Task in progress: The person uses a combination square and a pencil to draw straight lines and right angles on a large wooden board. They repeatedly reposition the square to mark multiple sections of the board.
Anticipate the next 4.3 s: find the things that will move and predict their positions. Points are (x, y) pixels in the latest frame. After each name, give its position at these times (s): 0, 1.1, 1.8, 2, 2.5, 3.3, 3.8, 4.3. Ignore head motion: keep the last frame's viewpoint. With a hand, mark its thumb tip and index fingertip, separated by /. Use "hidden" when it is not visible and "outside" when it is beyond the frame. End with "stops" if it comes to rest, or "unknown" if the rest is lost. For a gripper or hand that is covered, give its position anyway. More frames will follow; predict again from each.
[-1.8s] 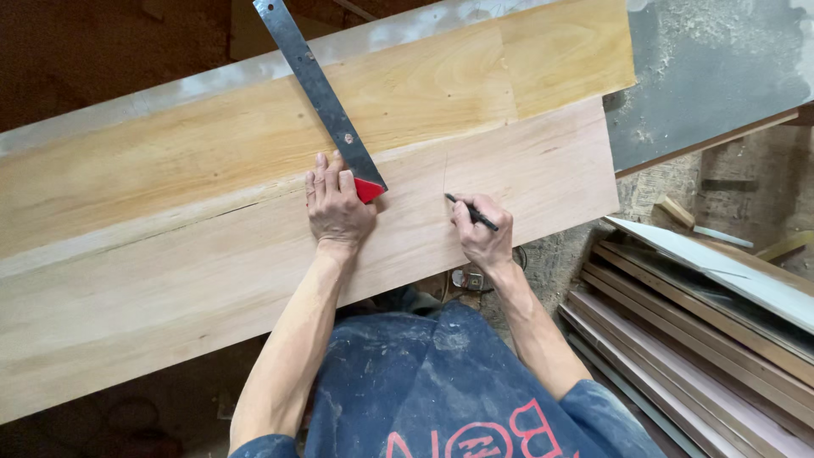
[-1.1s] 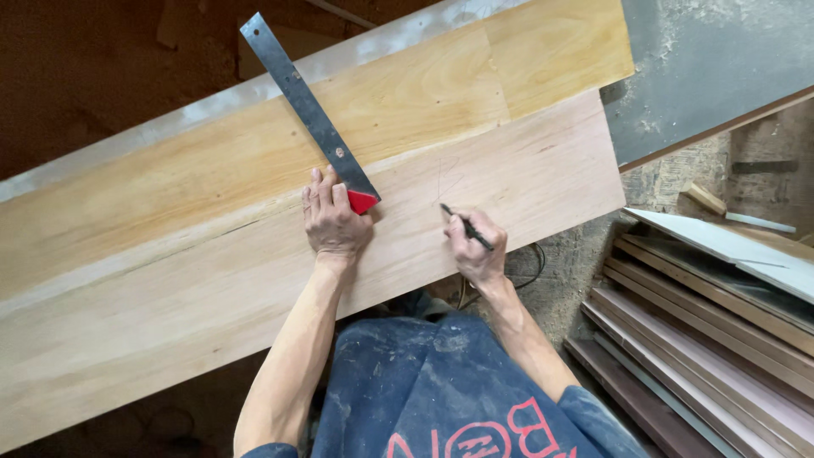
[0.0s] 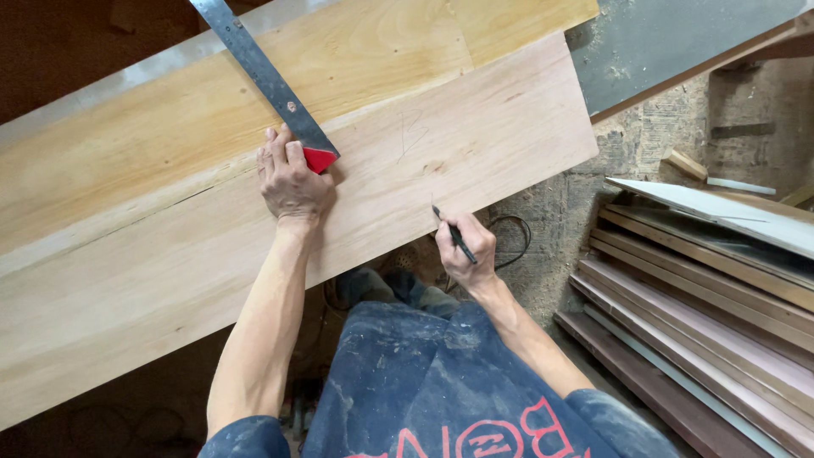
steel square with red handle: (271, 84) (363, 148) (373, 148) (372, 150) (372, 152) (503, 254) (539, 175) (541, 191)
black pencil: (455, 235) (484, 256) (485, 252) (485, 247) (487, 243) (558, 276) (555, 273) (602, 229)
left hand: (310, 152)/(299, 146) (367, 224)/(362, 212) (376, 228)/(373, 216) (376, 222)/(372, 213) (378, 226)/(371, 219) (485, 280)/(487, 272) (534, 181)/(530, 172) (530, 191)/(522, 181)
right hand: (445, 222)/(445, 219) (472, 243)/(473, 235) (470, 243)/(475, 231) (475, 236)/(476, 224) (476, 233)/(478, 220) (559, 262)/(556, 255) (556, 260)/(551, 252) (607, 216)/(587, 217)

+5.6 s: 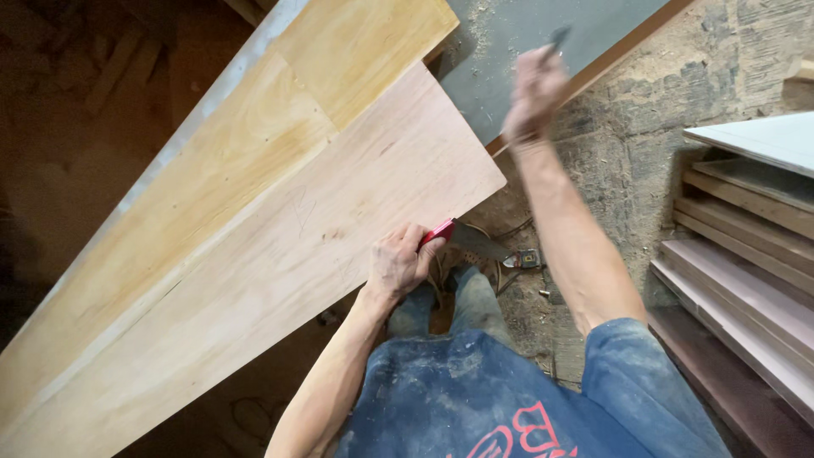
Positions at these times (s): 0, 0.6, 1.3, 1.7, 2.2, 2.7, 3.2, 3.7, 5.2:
steel square with red handle: (463, 234) (465, 230) (408, 113) (401, 104) (401, 104) (401, 104) (401, 104) (401, 104) (373, 208)
black pencil: (552, 51) (556, 157) (394, 136) (521, 191) (516, 188) (518, 187) (522, 190) (522, 217) (364, 208)
left hand: (439, 241)/(427, 239) (439, 236)/(429, 233) (356, 228)/(345, 226) (460, 213)/(475, 164) (478, 198)/(499, 175) (481, 198)/(503, 168) (488, 196)/(500, 173) (480, 198)/(494, 160) (350, 250)/(302, 245)
right hand: (539, 55)/(526, 84) (531, 152)/(531, 177) (372, 160)/(396, 149) (497, 208)/(515, 177) (490, 197)/(502, 168) (492, 195)/(501, 169) (496, 194)/(499, 171) (494, 220)/(503, 201) (346, 229)/(367, 208)

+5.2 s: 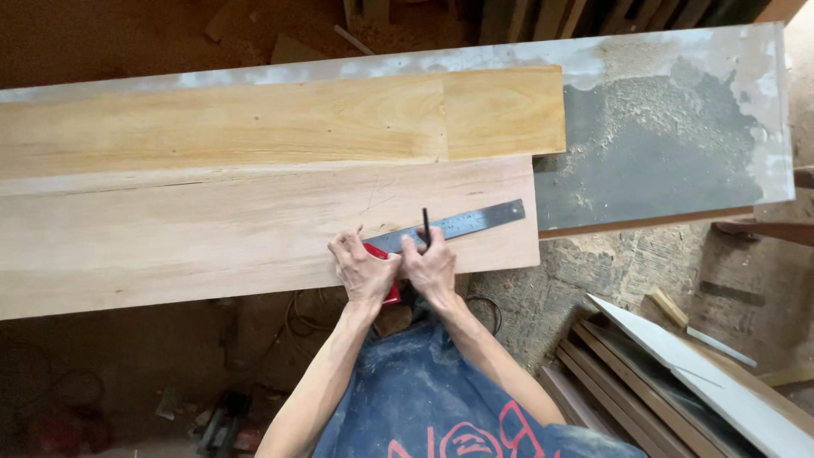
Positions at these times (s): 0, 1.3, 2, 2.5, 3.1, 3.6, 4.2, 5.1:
steel square with red handle: (432, 232) outside outside outside outside outside outside (102, 398)
black pencil: (426, 228) (57, 385) outside outside outside outside outside (144, 405)
left hand: (393, 253)/(356, 226) (34, 406)/(37, 395) outside outside outside outside outside (64, 398)/(82, 391)
right hand: (406, 235)/(423, 228) (80, 393)/(40, 382) outside outside outside outside outside (145, 393)/(131, 392)

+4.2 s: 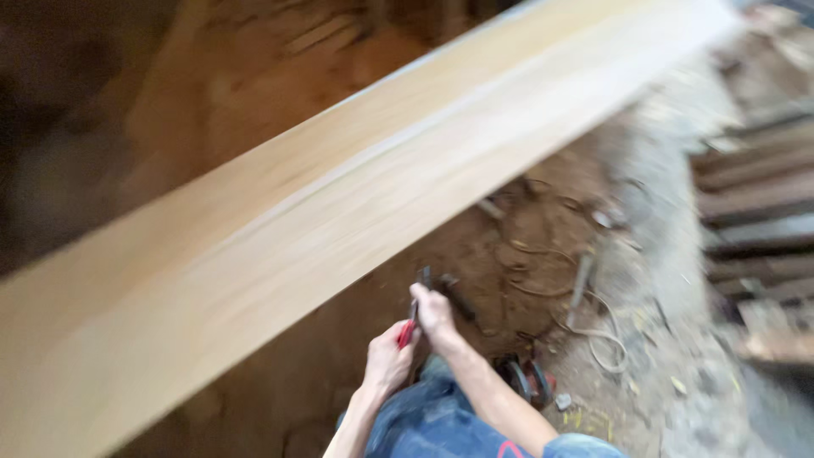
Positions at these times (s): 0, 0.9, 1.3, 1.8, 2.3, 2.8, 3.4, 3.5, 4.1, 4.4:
steel square with red handle: (412, 318) (554, 242) (639, 116) (690, 85) (715, 52) (725, 35) stops
black pencil: (425, 279) (576, 241) (645, 124) (722, 112) (755, 106) (739, 91) (733, 85) (738, 81) (736, 67) (738, 63)
left hand: (416, 333)/(417, 326) (540, 245)/(545, 238) (610, 135)/(612, 131) (684, 93)/(684, 86) (706, 54)/(705, 52) (719, 35)/(713, 33) (724, 34)/(721, 31) stops
right hand: (415, 287)/(413, 303) (571, 232)/(559, 241) (637, 117)/(620, 127) (711, 109)/(700, 117) (745, 104)/(736, 112) (744, 87)/(727, 87) (736, 80)/(728, 83) (742, 77)/(734, 79) (745, 68)/(737, 69) (748, 66)/(738, 65)

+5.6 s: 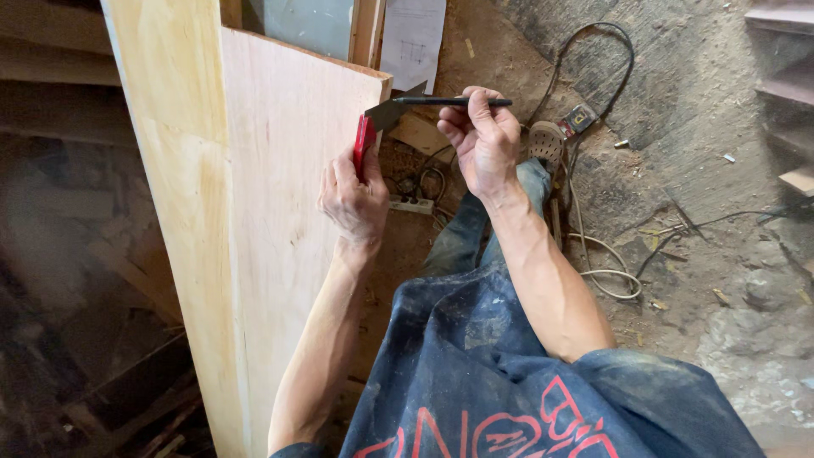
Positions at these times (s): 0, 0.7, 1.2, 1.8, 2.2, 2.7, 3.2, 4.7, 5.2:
steel square with red handle: (384, 113) (379, 114) (381, 114) (383, 114) (383, 112) (383, 113) (380, 116) (404, 232) (384, 214)
black pencil: (452, 100) (448, 100) (446, 103) (472, 97) (469, 108) (459, 107) (440, 90) (454, 169) (462, 80)
left hand: (371, 146)/(358, 143) (371, 147)/(358, 144) (372, 144)/(358, 142) (372, 145)/(357, 144) (371, 148)/(359, 145) (373, 146)/(359, 144) (371, 147)/(359, 144) (371, 277)/(348, 271) (355, 262)/(331, 270)
right hand: (484, 92)/(468, 93) (478, 92)/(463, 93) (466, 94)/(460, 92) (501, 90)/(491, 90) (495, 100)/(488, 99) (488, 96)/(477, 98) (465, 77)/(456, 85) (412, 157)/(428, 159) (426, 88)/(448, 72)

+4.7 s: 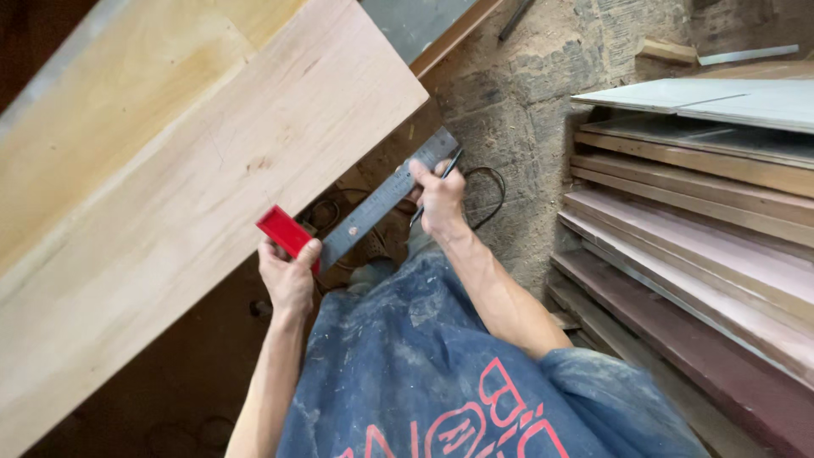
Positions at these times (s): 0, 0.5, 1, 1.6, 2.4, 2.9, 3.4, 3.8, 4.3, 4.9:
steel square with red handle: (369, 214) (352, 194) (348, 191) (348, 191) (347, 191) (350, 189) (382, 249) (384, 233) (386, 224) (282, 316)
black pencil: (436, 186) (459, 138) (457, 130) (458, 129) (457, 129) (457, 128) (428, 252) (420, 249) (434, 219) (355, 255)
left hand: (314, 239)/(286, 226) (299, 221)/(267, 217) (299, 213)/(266, 212) (299, 213)/(267, 213) (299, 213)/(267, 214) (299, 211)/(268, 211) (329, 245)/(319, 246) (333, 241)/(342, 268) (388, 248)/(377, 241) (285, 334)/(280, 334)
right hand: (413, 161)/(421, 170) (434, 128)/(454, 128) (434, 119)/(453, 120) (434, 117)/(454, 119) (434, 118)/(452, 119) (433, 117)/(452, 118) (408, 267)/(432, 246) (412, 235)/(425, 236) (411, 214)/(440, 218) (330, 261)/(334, 264)

